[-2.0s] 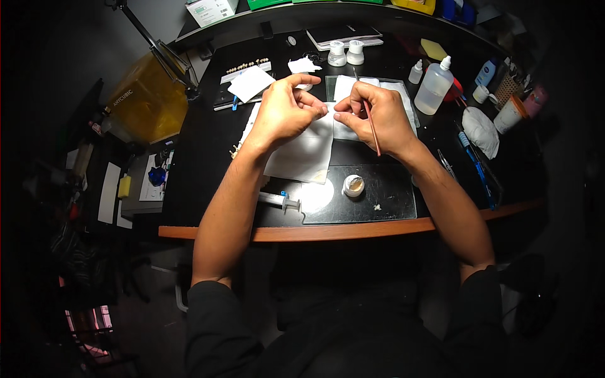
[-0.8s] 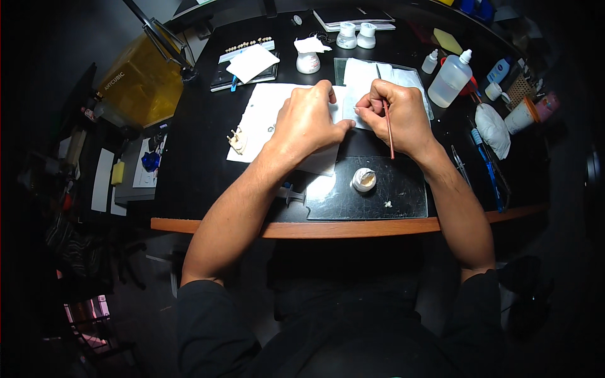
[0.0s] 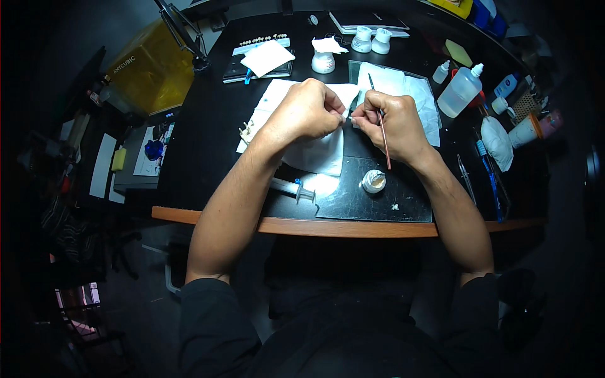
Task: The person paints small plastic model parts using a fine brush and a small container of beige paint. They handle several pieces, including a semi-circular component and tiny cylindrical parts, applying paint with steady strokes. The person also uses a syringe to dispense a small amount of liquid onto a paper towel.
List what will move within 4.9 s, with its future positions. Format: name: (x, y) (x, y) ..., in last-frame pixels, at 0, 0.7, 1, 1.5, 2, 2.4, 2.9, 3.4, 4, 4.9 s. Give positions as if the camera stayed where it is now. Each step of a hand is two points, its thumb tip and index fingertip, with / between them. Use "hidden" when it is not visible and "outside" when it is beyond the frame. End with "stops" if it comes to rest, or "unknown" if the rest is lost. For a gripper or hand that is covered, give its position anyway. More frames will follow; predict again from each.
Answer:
left hand: (336, 119)/(337, 110) (336, 121)/(335, 116) (336, 123)/(334, 115) (335, 121)/(333, 115) (332, 120)/(334, 115) (331, 118)/(333, 114) (329, 118)/(333, 116) (321, 119)/(328, 116) (331, 120)/(329, 113) (321, 122)/(326, 112)
right hand: (357, 119)/(367, 120) (352, 118)/(356, 118) (351, 120)/(356, 120) (349, 122)/(356, 121) (350, 121)/(358, 122) (352, 121)/(359, 124) (349, 120)/(361, 124) (355, 116)/(366, 119) (343, 116)/(360, 120) (347, 119)/(365, 120)

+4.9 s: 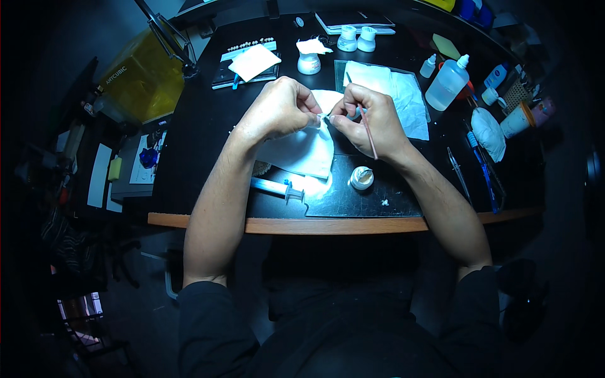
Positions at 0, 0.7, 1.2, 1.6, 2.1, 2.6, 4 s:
fine paintbrush with red-brown handle: (364, 119) (404, 105) (481, 165) (471, 189) (467, 150) (419, 127) (409, 140)
metal tweezers: (456, 169) (456, 169) (456, 169) (460, 168) (443, 130) (394, 108) (389, 119)
tiny cylindrical model part: (326, 116) (350, 110) (348, 101) (354, 112) (360, 110) (354, 100) (358, 116)
smooth white paper towel: (293, 140) (306, 144) stops
left hand: (309, 122)/(314, 112) (342, 111)/(352, 64) (342, 105)/(345, 67) (352, 115)/(354, 72) (357, 110)/(358, 78) (349, 100)/(352, 95) (348, 120)/(368, 78)
right hand: (335, 118)/(352, 118) (354, 107)/(374, 105) (459, 146)/(477, 156) (461, 171)/(470, 180) (439, 136)/(445, 132) (383, 112)/(392, 109) (380, 124)/(387, 119)

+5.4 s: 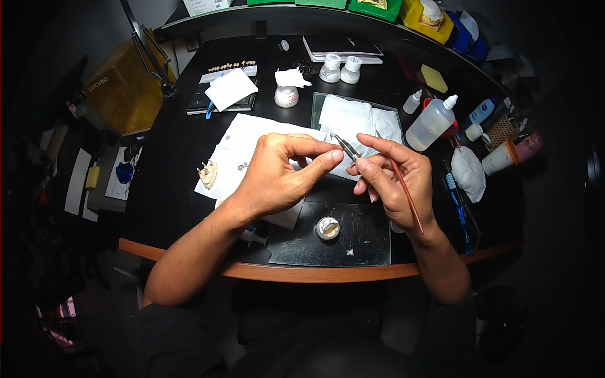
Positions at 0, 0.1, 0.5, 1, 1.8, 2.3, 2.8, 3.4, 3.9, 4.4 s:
fine paintbrush with red-brown handle: (401, 180) (395, 183) (431, 182) (421, 199) (391, 194) (388, 194) (387, 196) (395, 192) (411, 169) (422, 181)
metal tweezers: (352, 153) (347, 156) (292, 104) (339, 191) (337, 190) (337, 193) (337, 194) (337, 196) (328, 191) (333, 172)
tiny cylindrical model part: (332, 134) (326, 136) (341, 158) (359, 184) (358, 183) (357, 187) (358, 189) (359, 192) (350, 187) (349, 177)
left hand: (339, 157)/(341, 155) (342, 159)/(345, 158) (298, 111)/(310, 121) (317, 233)/(333, 194) (320, 238)/(316, 212) (320, 239)/(315, 216) (319, 234)/(317, 218) (317, 236)/(317, 215) (312, 231)/(322, 204) (334, 170)/(331, 184)
right hand: (359, 163)/(355, 138) (354, 164)/(350, 139) (406, 147)/(393, 135) (394, 222)/(395, 213) (346, 218)/(349, 212) (343, 220)/(347, 211) (341, 223)/(344, 214) (350, 214)/(355, 210) (391, 172)/(385, 178) (416, 170)/(407, 169)

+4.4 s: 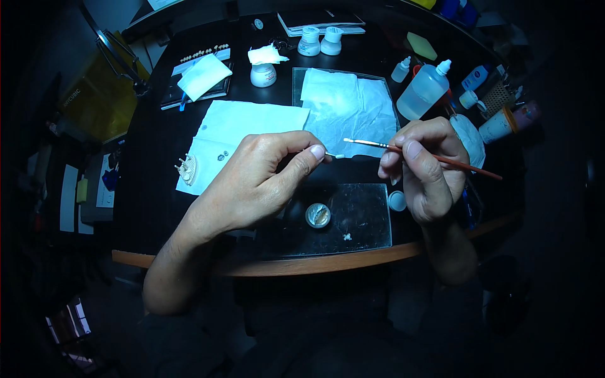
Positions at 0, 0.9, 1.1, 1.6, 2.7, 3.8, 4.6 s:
fine paintbrush with red-brown handle: (423, 156) (394, 210) (391, 211) (395, 213) (395, 216) (380, 188) (371, 184)
metal tweezers: (320, 151) (308, 162) (309, 163) (308, 165) (310, 167) (300, 111) (292, 124)
tiny cylindrical model part: (338, 156) (319, 176) (319, 176) (319, 177) (319, 180) (311, 107) (302, 122)
left hand: (320, 150)/(319, 165) (306, 148)/(285, 162) (306, 149)/(284, 163) (306, 149)/(281, 164) (309, 151)/(285, 164) (280, 115)/(270, 125) (279, 142)/(289, 124)
right hand: (415, 143)/(404, 142) (362, 197)/(373, 193) (359, 195)/(371, 194) (364, 197)/(374, 197) (362, 199)/(372, 199) (327, 218)/(342, 199) (319, 214)/(333, 202)

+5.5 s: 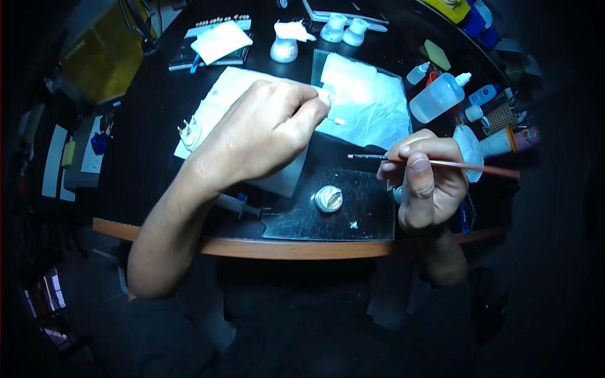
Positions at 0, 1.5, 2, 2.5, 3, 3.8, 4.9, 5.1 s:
fine paintbrush with red-brown handle: (433, 163) (409, 188) (408, 193) (410, 187) (413, 190) stops
metal tweezers: (326, 116) (326, 133) (326, 134) (326, 133) (326, 134) (333, 134) stops
tiny cylindrical model part: (338, 121) (336, 144) (336, 145) (337, 144) (337, 144) (344, 146) stops
left hand: (322, 99)/(308, 119) (321, 111)/(301, 131) (320, 112)/(302, 131) (321, 112)/(303, 132) (322, 113)/(302, 132) (326, 122)/(313, 124) unknown
right hand: (414, 158)/(408, 153) (384, 179)/(388, 167) (380, 180)/(385, 168) (388, 179)/(391, 167) (392, 180)/(394, 169) stops

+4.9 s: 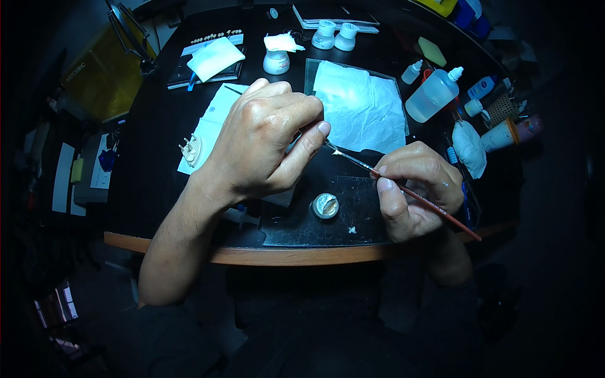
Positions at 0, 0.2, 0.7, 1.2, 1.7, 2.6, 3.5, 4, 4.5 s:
fine paintbrush with red-brown handle: (408, 192) (411, 190) (423, 186) (413, 177) (401, 173) (400, 178) (398, 176) (403, 175) (409, 169)
metal tweezers: (326, 142) (326, 142) (325, 129) (320, 111) (331, 124) (332, 120) (332, 119) (330, 117) (329, 115)
tiny cylindrical model part: (338, 153) (338, 153) (341, 137) (330, 101) (344, 114) (346, 113) (345, 114) (345, 111) (351, 113)
right hand: (384, 181)/(385, 170) (387, 181)/(389, 171) (397, 179)/(406, 164) (386, 168)/(396, 156) (374, 158)/(383, 148) (375, 159)/(382, 152) (375, 158)/(380, 151) (379, 157)/(387, 150) (383, 150)/(390, 144)

